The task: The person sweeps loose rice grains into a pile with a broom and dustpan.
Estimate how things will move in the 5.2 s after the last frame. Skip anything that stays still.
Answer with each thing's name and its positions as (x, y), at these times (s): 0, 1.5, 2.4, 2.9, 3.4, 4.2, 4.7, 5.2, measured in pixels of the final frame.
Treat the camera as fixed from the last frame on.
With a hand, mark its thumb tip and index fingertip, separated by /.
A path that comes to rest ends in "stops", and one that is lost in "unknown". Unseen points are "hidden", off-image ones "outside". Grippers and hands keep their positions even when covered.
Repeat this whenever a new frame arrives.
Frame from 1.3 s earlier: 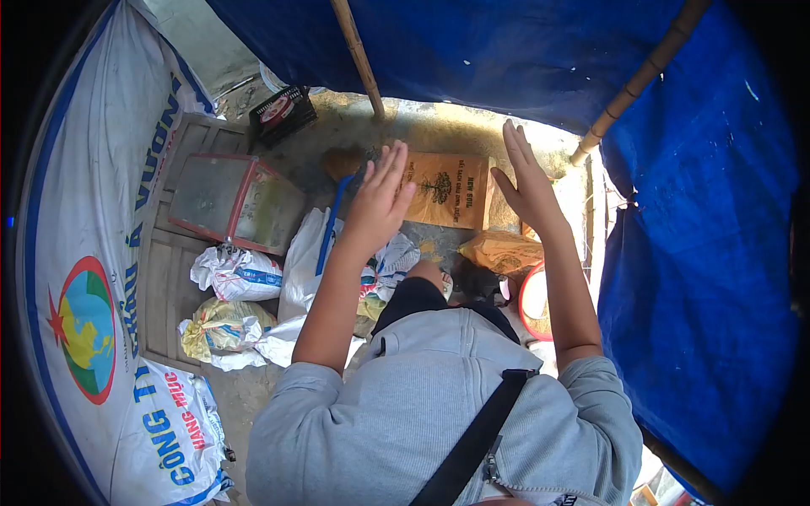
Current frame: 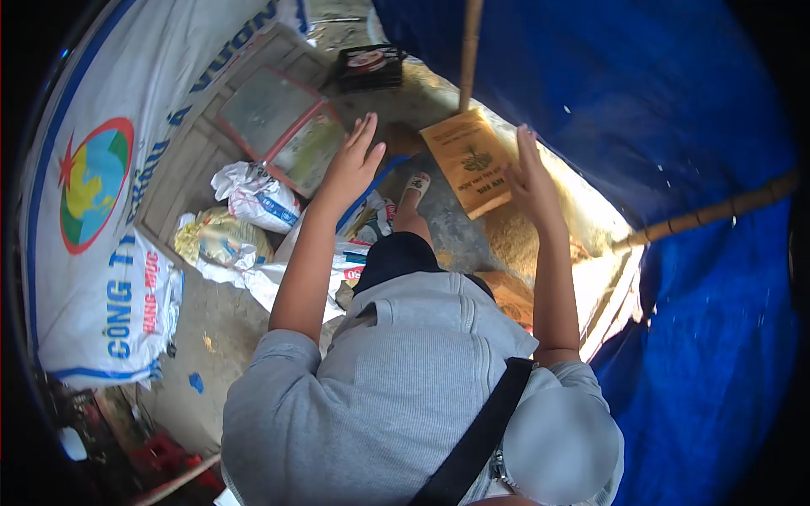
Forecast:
straw broom with blue handle: (370, 190) (383, 180) (543, 202) (568, 173) (558, 166) (556, 190) (558, 201) (547, 208)
left hand: (383, 147)/(376, 114) (386, 174)/(381, 169) (522, 156)/(525, 170) (558, 165)/(567, 164) (557, 174)/(560, 170) (549, 194)/(557, 190) (538, 198)/(551, 195) (536, 206)/(548, 201)
right hand: (509, 163)/(527, 128) (465, 182)/(473, 177) (569, 189)/(567, 190) (573, 155)/(570, 157) (549, 213)/(544, 209) (556, 209)/(551, 218) (558, 213)/(553, 213) (547, 207)/(542, 208)

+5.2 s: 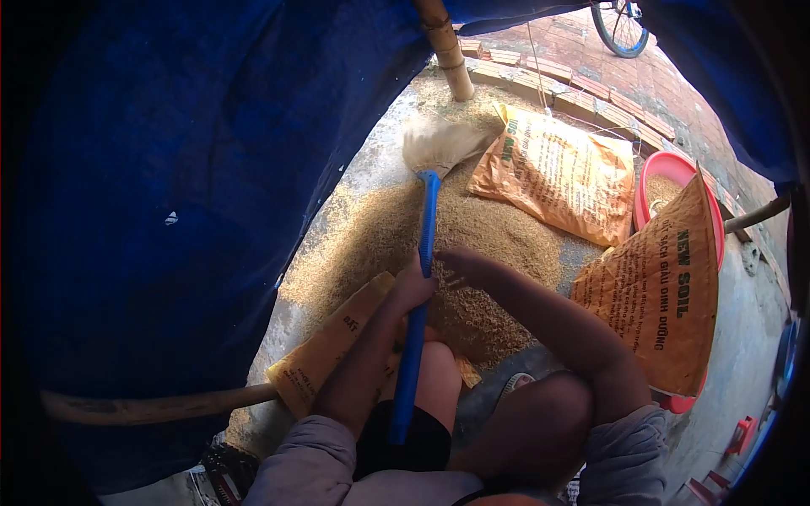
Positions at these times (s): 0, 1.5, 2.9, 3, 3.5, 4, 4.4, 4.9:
straw broom with blue handle: (428, 240) (409, 217) (443, 207) (438, 198) (425, 235) (369, 239) (470, 214) (418, 248)
left hand: (436, 282)/(416, 248) (425, 252)/(417, 240) (424, 233)/(422, 228) (419, 210)/(425, 211) (421, 223)/(421, 229) (362, 221)/(364, 228) (462, 198)/(449, 201) (400, 233)/(405, 237)
right hand: (431, 250)/(433, 256) (408, 248)/(403, 249) (434, 221)/(437, 227) (431, 205)/(434, 212) (421, 241)/(422, 246) (368, 239)/(363, 235) (478, 212)/(474, 222) (433, 240)/(433, 250)

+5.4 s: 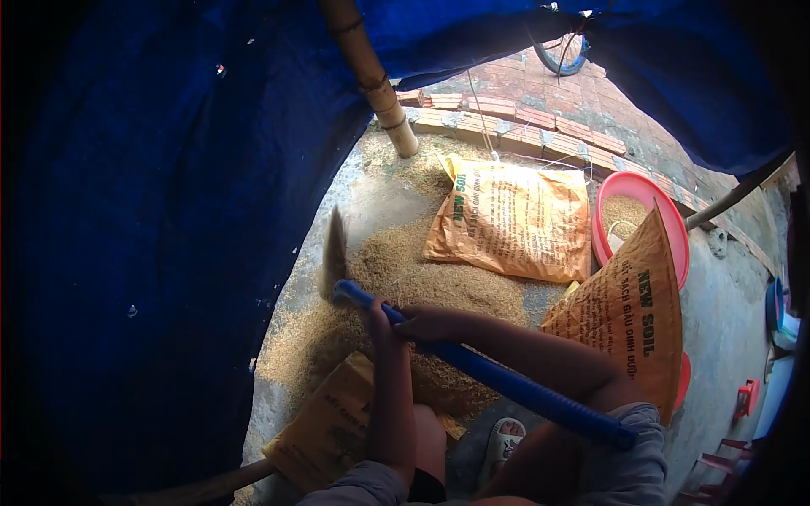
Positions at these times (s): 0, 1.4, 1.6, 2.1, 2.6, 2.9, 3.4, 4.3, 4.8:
straw broom with blue handle: (395, 316) (430, 317) (420, 325) (438, 323) (406, 325) (437, 318) (428, 324) (447, 314) (446, 323)
left hand: (380, 299)/(376, 297) (419, 300)/(397, 302) (409, 308)/(404, 307) (424, 302)/(405, 305) (385, 307)/(384, 310) (425, 303)/(397, 308) (415, 306)/(394, 314) (434, 298)/(404, 304) (429, 303)/(401, 311)
right hand: (393, 328)/(396, 333) (436, 325)/(442, 335) (432, 325)/(439, 334) (446, 330)/(449, 341) (427, 335)/(429, 342) (420, 339)/(422, 347) (435, 329)/(432, 337) (462, 320)/(455, 328) (453, 329)/(454, 337)

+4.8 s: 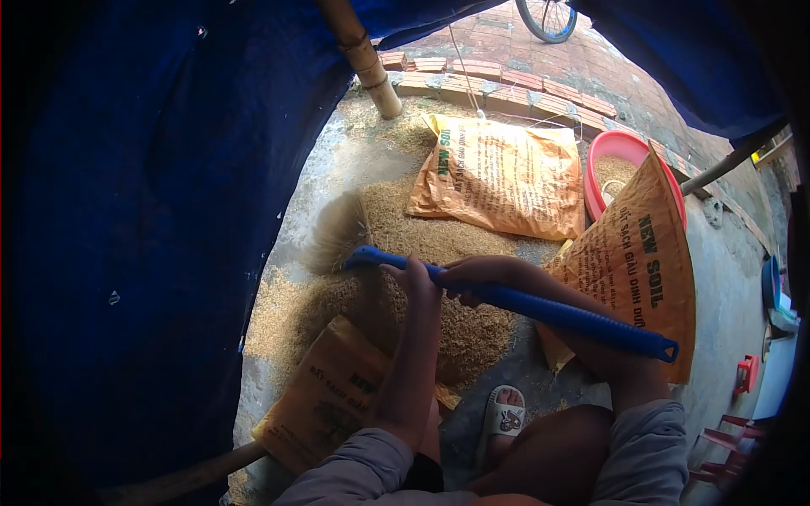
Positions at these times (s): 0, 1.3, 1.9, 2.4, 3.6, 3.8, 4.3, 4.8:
straw broom with blue handle: (433, 273) (400, 327) (438, 293) (394, 298) (77, 387) (113, 426) (78, 429) hidden
left hand: (414, 253)/(385, 266) (385, 320)/(357, 306) (399, 339)/(386, 321) (396, 396)/(415, 396) unknown
right hand: (440, 276)/(442, 286) (404, 330)/(396, 322) (443, 306)/(440, 279) (408, 311)/(420, 289) (88, 432)/(95, 456) (121, 450)/(122, 460) unknown

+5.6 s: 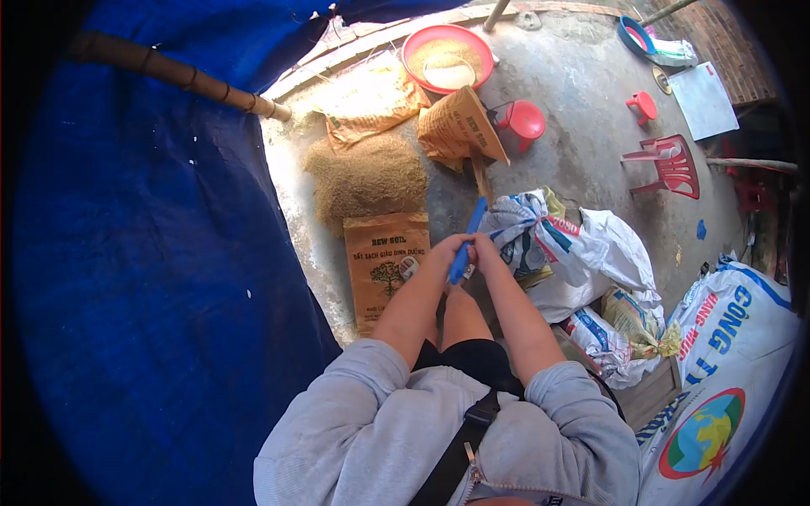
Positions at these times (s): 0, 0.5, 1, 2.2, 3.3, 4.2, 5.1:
straw broom with blue handle: (473, 228) (423, 241) (400, 234) (504, 131) (618, 112) (675, 209) (652, 295)
left hand: (476, 233)/(476, 239) (421, 266)/(425, 274) (420, 244)/(419, 247) (670, 144)/(654, 126) (742, 79)/(730, 69) (762, 164)/(764, 164) (754, 144)/(755, 151)
right hand: (463, 227)/(459, 229) (423, 254)/(421, 240) (414, 244)/(412, 252) (610, 133)/(590, 125) (676, 76)/(684, 75) (731, 167)/(734, 166) (732, 142)/(730, 144)

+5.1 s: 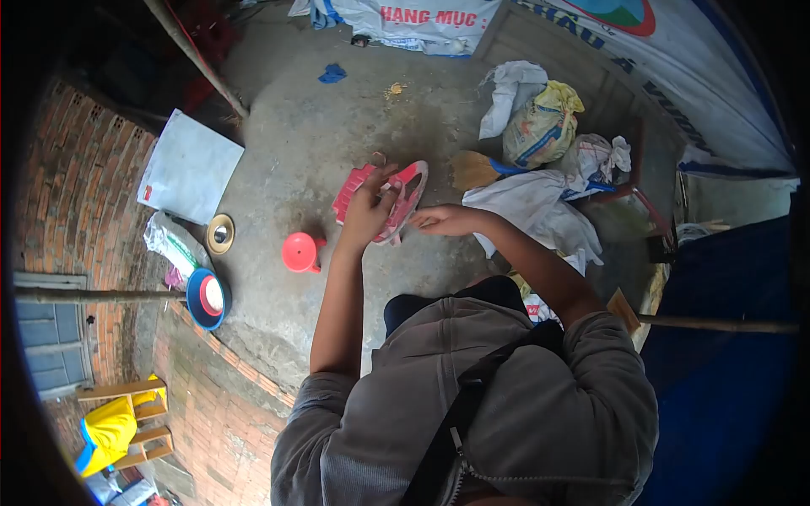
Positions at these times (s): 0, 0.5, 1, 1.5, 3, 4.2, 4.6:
limp white sack with tied top: (509, 94) (509, 94) (509, 94) (509, 94) (566, 61) (521, 77) (521, 77)
left hand: (398, 187)/(395, 167) (520, 163)/(518, 131) (556, 126)/(554, 100) (554, 142)/(549, 123) (569, 42)/(560, 30) (572, 34)/(573, 24) (564, 71)/(555, 49)
right hand: (423, 230)/(413, 222) (517, 154)/(517, 134) (569, 156)/(585, 158) (572, 177)/(594, 169) (595, 50)/(605, 36) (574, 36)/(584, 29) (555, 80)/(558, 59)

